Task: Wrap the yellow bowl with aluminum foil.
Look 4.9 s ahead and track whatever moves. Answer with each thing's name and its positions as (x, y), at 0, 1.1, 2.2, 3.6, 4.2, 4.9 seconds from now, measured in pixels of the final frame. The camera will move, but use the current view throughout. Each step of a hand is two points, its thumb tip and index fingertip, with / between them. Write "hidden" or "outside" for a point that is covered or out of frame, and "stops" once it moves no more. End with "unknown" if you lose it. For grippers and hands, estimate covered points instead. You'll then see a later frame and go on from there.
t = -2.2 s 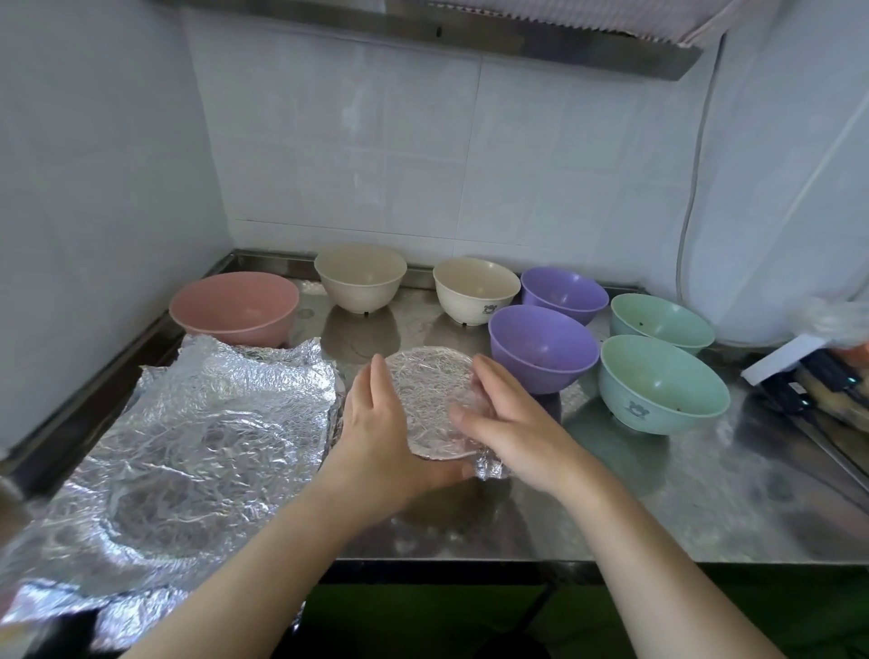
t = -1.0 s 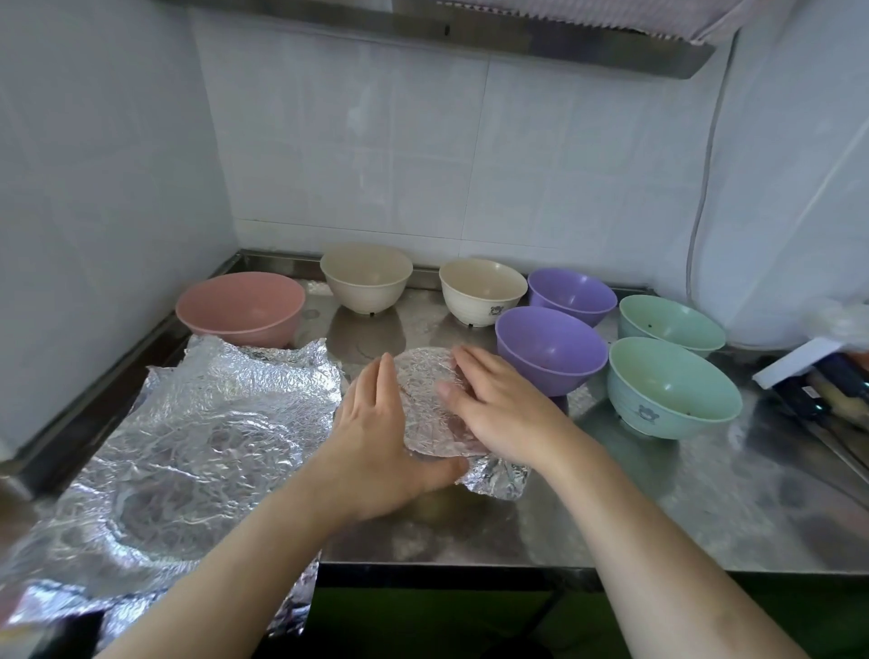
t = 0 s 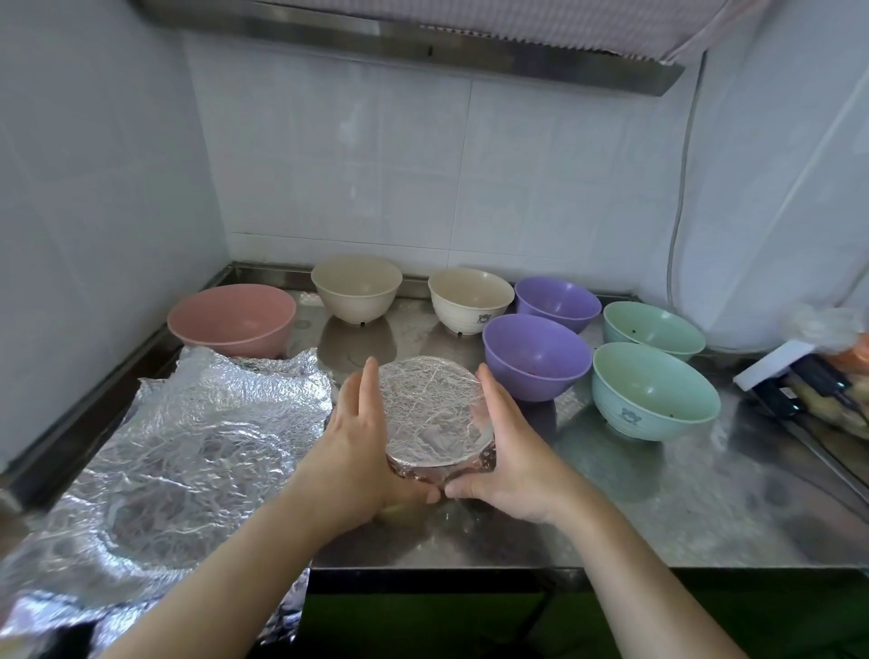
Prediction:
left hand: (451, 500)/(372, 351) (454, 479)/(363, 357) (436, 504)/(382, 381) (475, 473)/(390, 355) (472, 478)/(396, 360) (471, 479)/(403, 360)
right hand: (441, 495)/(483, 368) (426, 385)/(446, 349) (435, 493)/(481, 366) (447, 484)/(500, 395) (481, 471)/(479, 476) (468, 471)/(478, 455)

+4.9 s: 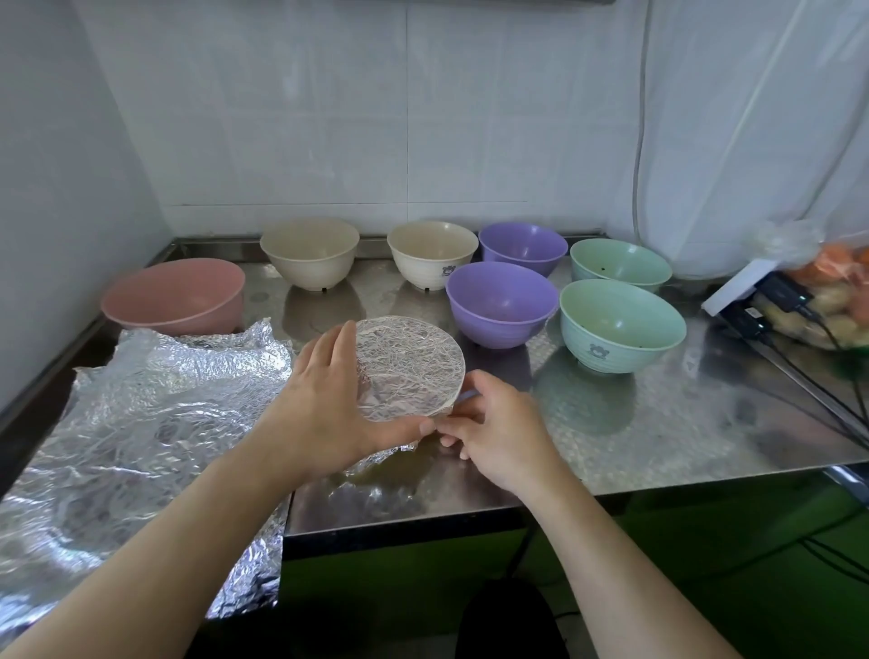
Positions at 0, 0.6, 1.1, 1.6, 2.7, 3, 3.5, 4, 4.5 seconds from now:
foil-covered yellow bowl: (403, 378) (399, 377) (398, 379) (396, 378) (375, 387) stops
left hand: (434, 429)/(357, 318) (433, 430)/(350, 313) (428, 445)/(349, 310) (414, 458)/(343, 313) (381, 470)/(324, 431) (386, 443)/(337, 413) (339, 428)/(317, 441) (315, 420)/(319, 422) (331, 433)/(315, 424)
right hand: (437, 423)/(446, 406) (468, 403)/(458, 363) (445, 405)/(451, 412) (424, 413)/(438, 413) (345, 342)/(375, 305) (348, 337)/(381, 301) (346, 338)/(382, 301) (355, 442)/(380, 304) (355, 439)/(380, 305)

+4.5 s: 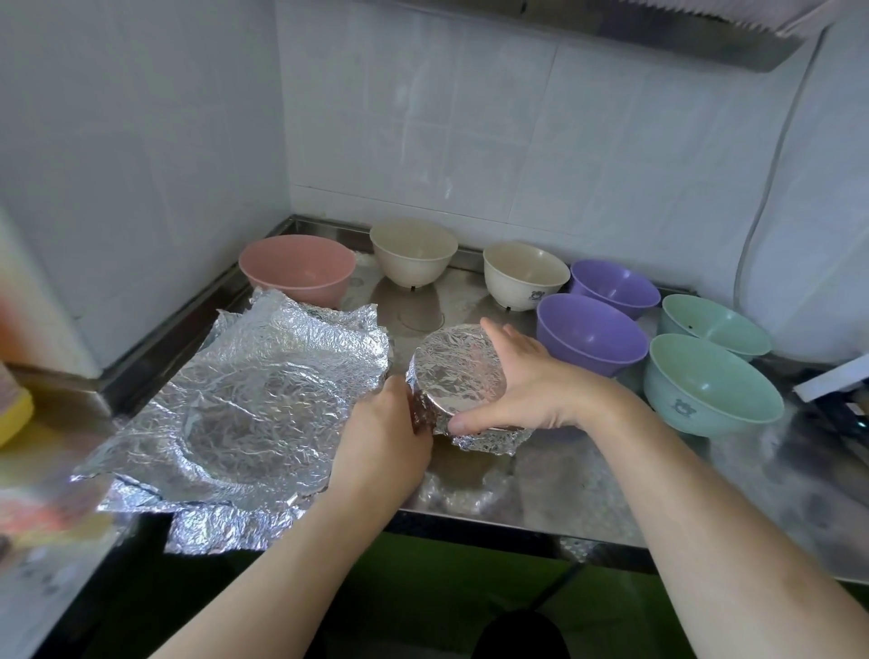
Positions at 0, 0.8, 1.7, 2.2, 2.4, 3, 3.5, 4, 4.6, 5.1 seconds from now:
foil-covered yellow bowl: (470, 385) (469, 384) (472, 383) (476, 382) (486, 382) (483, 378) (482, 380) (491, 384) (492, 367) (490, 367)
left hand: (419, 421)/(408, 409) (423, 432)/(414, 422) (462, 432)/(462, 373) (454, 346)/(455, 320) (444, 351)/(431, 370) (495, 396)/(449, 329) (474, 430)/(446, 350) (475, 335)/(445, 348) (502, 367)/(447, 313) (543, 368)/(463, 301)
right hand: (449, 431)/(484, 314) (447, 431)/(482, 315) (450, 431)/(480, 315) (486, 443)/(508, 311) (509, 434)/(538, 322) (530, 391)/(520, 388) (538, 375)/(538, 358) (494, 445)/(519, 449) (554, 399)/(552, 400) (554, 390)/(543, 352)

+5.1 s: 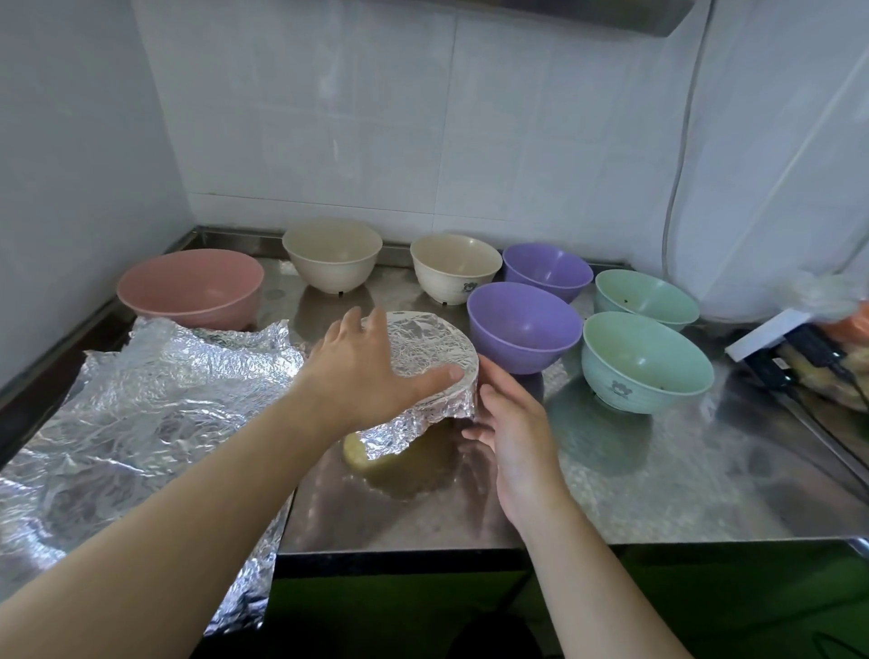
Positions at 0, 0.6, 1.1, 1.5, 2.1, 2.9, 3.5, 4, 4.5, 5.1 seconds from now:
foil-covered yellow bowl: (413, 376) (401, 392) (399, 393) (399, 393) (399, 393) (399, 392) (399, 392) (400, 392) (397, 391) (388, 391)
left hand: (463, 372)/(379, 306) (462, 411)/(388, 321) (459, 410)/(388, 331) (459, 410)/(388, 329) (459, 410)/(384, 331) (457, 412)/(383, 330) (456, 409)/(382, 331) (455, 405)/(383, 332) (458, 404)/(382, 334) (424, 402)/(351, 319)
right hand: (484, 391)/(468, 352) (447, 445)/(465, 416) (431, 443)/(454, 433) (459, 434)/(454, 419) (448, 450)/(461, 417) (442, 448)/(458, 455) (453, 430)/(452, 434) (427, 470)/(424, 475) (451, 373)/(454, 358) (449, 339)/(447, 323)

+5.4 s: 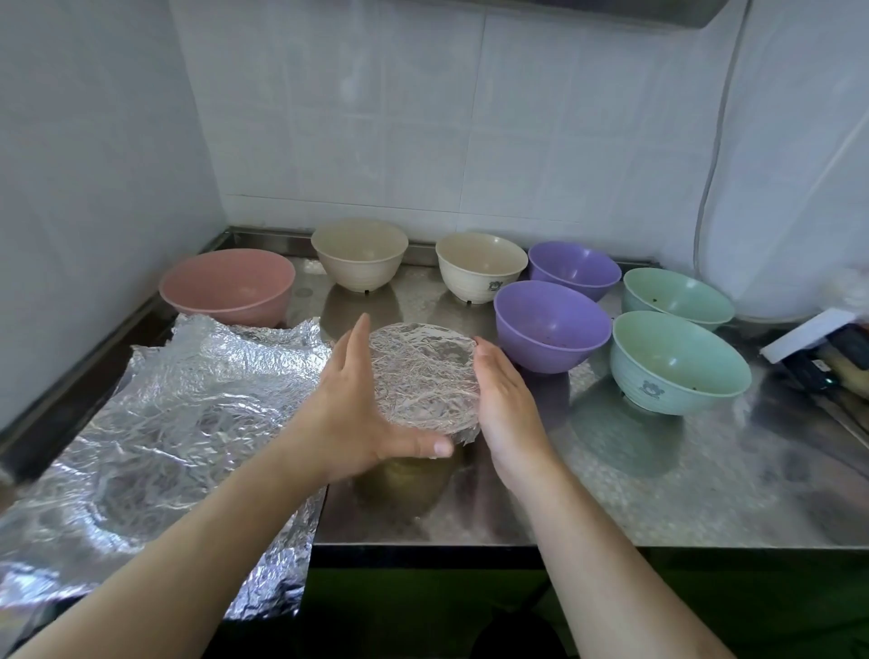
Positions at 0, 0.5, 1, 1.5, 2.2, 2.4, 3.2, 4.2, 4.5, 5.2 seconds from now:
foil-covered yellow bowl: (420, 387) (423, 388) (434, 390) (434, 391) (442, 396) stops
left hand: (456, 453)/(367, 314) (447, 465)/(371, 324) (448, 471)/(382, 344) (427, 469)/(383, 324) (429, 480)/(382, 359) (424, 477)/(378, 363) (411, 472)/(392, 333) (429, 477)/(389, 329) (435, 473)/(385, 327) (417, 483)/(387, 330)
right hand: (477, 343)/(467, 332) (450, 375)/(455, 349) (448, 467)/(466, 365) (446, 467)/(501, 340) (468, 480)/(487, 356) (472, 477)/(486, 354) (428, 474)/(517, 331) (414, 485)/(513, 332) (410, 475)/(516, 334) (442, 477)/(540, 334)

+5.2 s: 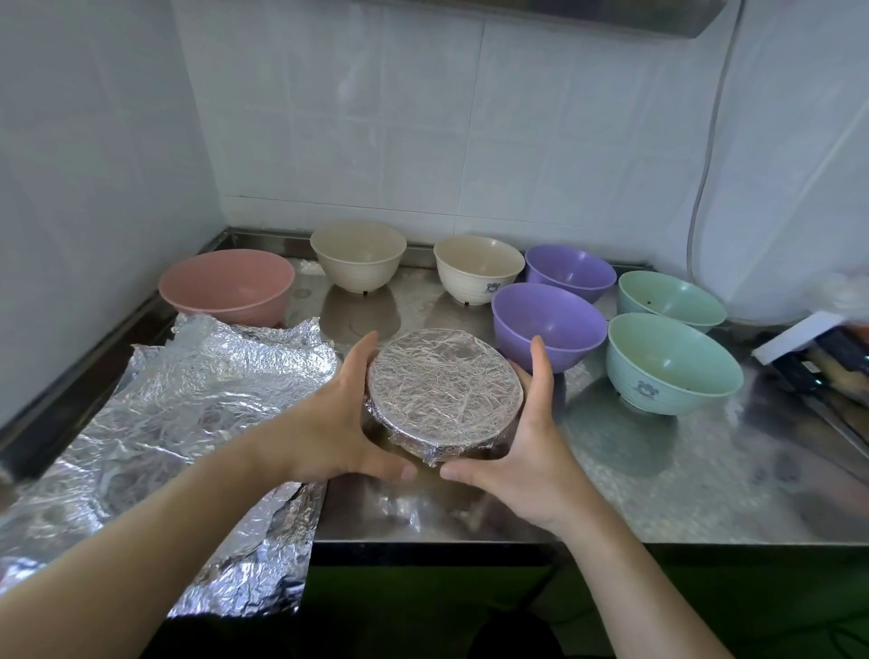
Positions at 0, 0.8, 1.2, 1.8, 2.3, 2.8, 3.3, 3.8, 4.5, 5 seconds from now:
left hand: (417, 481)/(387, 330) (417, 412)/(389, 332) (410, 395)/(376, 337) (420, 468)/(389, 312) (454, 469)/(397, 320) (457, 474)/(393, 324) (400, 472)/(387, 346) (418, 329)/(410, 307) (402, 317)/(407, 320) (400, 330)/(414, 314)
right hand: (441, 475)/(538, 334) (475, 428)/(511, 354) (498, 382)/(502, 354) (443, 478)/(523, 350) (439, 428)/(512, 339) (424, 471)/(520, 337) (465, 465)/(511, 353) (494, 405)/(536, 355) (520, 347)/(513, 330) (499, 326)/(475, 331)

